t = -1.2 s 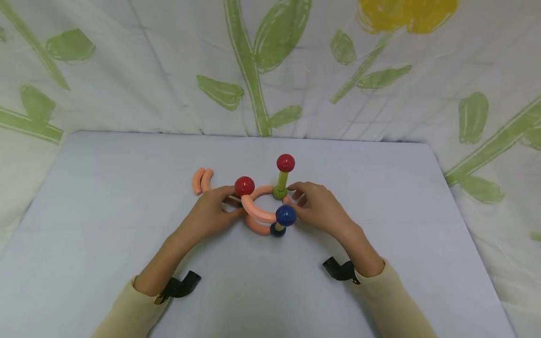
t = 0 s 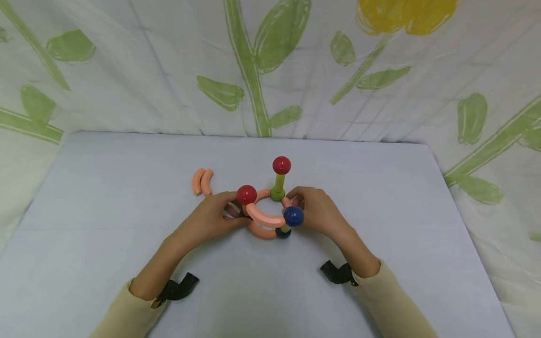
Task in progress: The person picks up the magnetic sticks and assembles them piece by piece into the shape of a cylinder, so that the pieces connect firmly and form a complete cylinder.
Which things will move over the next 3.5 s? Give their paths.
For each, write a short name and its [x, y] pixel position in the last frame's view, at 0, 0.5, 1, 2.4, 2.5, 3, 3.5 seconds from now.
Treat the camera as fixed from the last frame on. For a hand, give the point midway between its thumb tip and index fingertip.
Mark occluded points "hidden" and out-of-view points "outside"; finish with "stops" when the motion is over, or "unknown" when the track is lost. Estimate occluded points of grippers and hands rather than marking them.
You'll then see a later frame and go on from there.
curved peach magnetic stick: [205, 181] [205, 181] [205, 181] [222, 180] [223, 180] [227, 181] [243, 169]
left hand: [246, 216] [246, 220] [233, 208] [219, 180] [220, 183] [226, 180] [245, 166]

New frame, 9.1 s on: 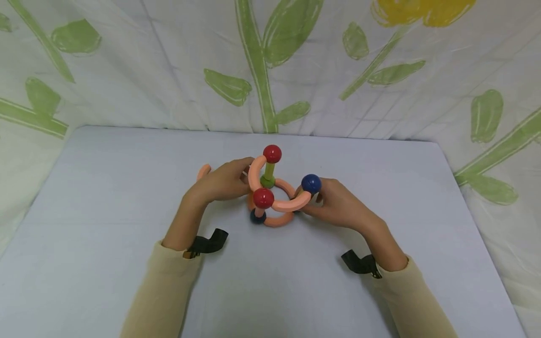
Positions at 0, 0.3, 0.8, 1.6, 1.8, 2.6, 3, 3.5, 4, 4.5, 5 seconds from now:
curved peach magnetic stick: [254, 172] [254, 172] [256, 178] [257, 191] [257, 190] [256, 195] [255, 197] [255, 198] [256, 198] [255, 201] [265, 206]
left hand: [257, 181] [261, 184] [259, 186] [254, 189] [254, 190] [252, 191] [250, 194] [251, 194] [250, 194] [248, 196] [250, 204]
right hand: [293, 206] [290, 207] [291, 204] [296, 195] [294, 195] [292, 193] [290, 192] [292, 194] [295, 198] [299, 213] [293, 207]

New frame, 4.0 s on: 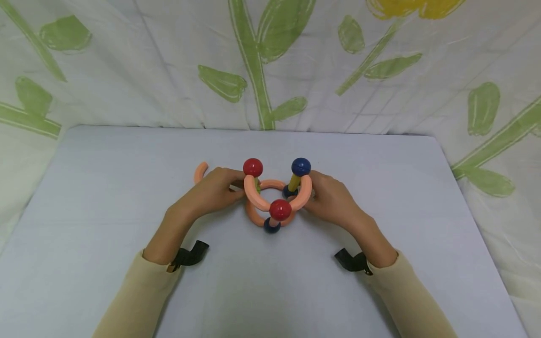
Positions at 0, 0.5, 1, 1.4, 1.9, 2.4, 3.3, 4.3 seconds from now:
magnetic ball-and-stick structure: [275, 195] [273, 196] [276, 195] [282, 192] [282, 193] [284, 191] [288, 177] [289, 177]
curved peach magnetic stick: [254, 195] [253, 198] [262, 203] [278, 204] [280, 206] [285, 205] [299, 186] [300, 186]
left hand: [247, 191] [245, 193] [247, 202] [251, 207] [250, 210] [254, 210] [265, 205] [206, 168]
right hand: [292, 195] [297, 210] [291, 203] [290, 192] [299, 210] [296, 221] [303, 193] [302, 192]

